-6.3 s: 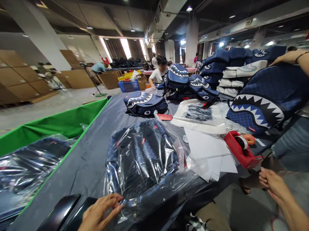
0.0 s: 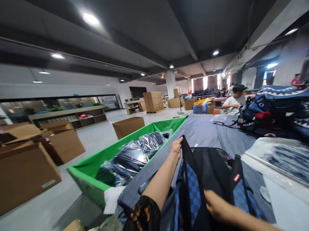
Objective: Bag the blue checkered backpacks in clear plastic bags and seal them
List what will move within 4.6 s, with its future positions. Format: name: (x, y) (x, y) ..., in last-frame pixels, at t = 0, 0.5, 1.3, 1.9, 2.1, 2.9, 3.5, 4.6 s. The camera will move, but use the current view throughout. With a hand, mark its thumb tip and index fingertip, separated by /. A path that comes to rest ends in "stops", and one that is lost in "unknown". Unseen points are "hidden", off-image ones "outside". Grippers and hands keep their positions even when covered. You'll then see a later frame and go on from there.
blue checkered shark backpack: (212, 186) (215, 184) (210, 186) (213, 188) (209, 186) (210, 182) (216, 202) (214, 183)
left hand: (186, 136)/(185, 143) (210, 157)/(212, 152) (235, 173)/(232, 167) unknown
right hand: (197, 202)/(194, 204) (235, 153)/(240, 159) (238, 166)/(244, 166) (218, 149)/(221, 147) (209, 155)/(211, 151) (213, 162)/(213, 154) (213, 166)/(215, 164) (218, 163)/(214, 157)

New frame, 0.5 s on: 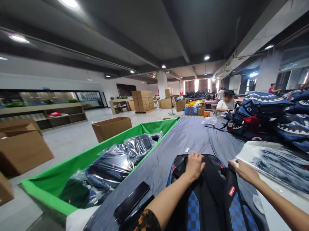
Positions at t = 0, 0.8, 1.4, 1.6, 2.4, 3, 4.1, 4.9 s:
blue checkered shark backpack: (208, 196) (204, 203) (207, 204) (202, 198) (203, 194) (209, 216) (206, 192) (205, 198)
left hand: (203, 164)/(205, 159) (229, 183)/(226, 176) unknown
right hand: (228, 159)/(234, 166) (237, 181)/(242, 179) (212, 157)/(215, 153) (202, 163)/(204, 157) (206, 170)/(206, 161) (205, 173)/(207, 170) (210, 169)/(205, 162) unknown

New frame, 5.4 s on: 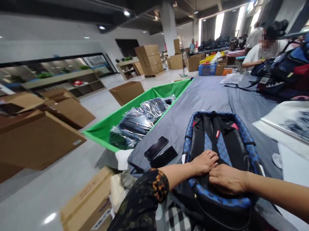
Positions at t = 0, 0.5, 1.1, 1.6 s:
blue checkered shark backpack: (218, 157) (217, 167) (210, 153) (207, 150)
left hand: (217, 164)/(218, 160) (223, 187)/(220, 162) (219, 170)/(219, 149) (210, 159)/(217, 151)
right hand: (214, 187)/(213, 189) (220, 170)/(214, 167) (252, 138)/(246, 137) unknown

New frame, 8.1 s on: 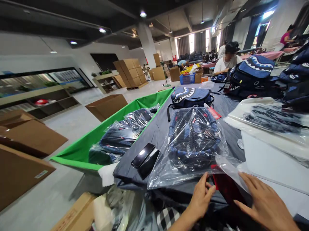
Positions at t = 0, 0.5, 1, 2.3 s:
clear plastic bag: (191, 146) (188, 151) (189, 149) (202, 142)
left hand: (215, 188)/(210, 175) (219, 184)/(224, 182) (220, 196)/(219, 195) unknown
right hand: (243, 193)/(242, 176) (246, 216)/(227, 198) (248, 221)/(234, 203) (254, 155)/(249, 150)

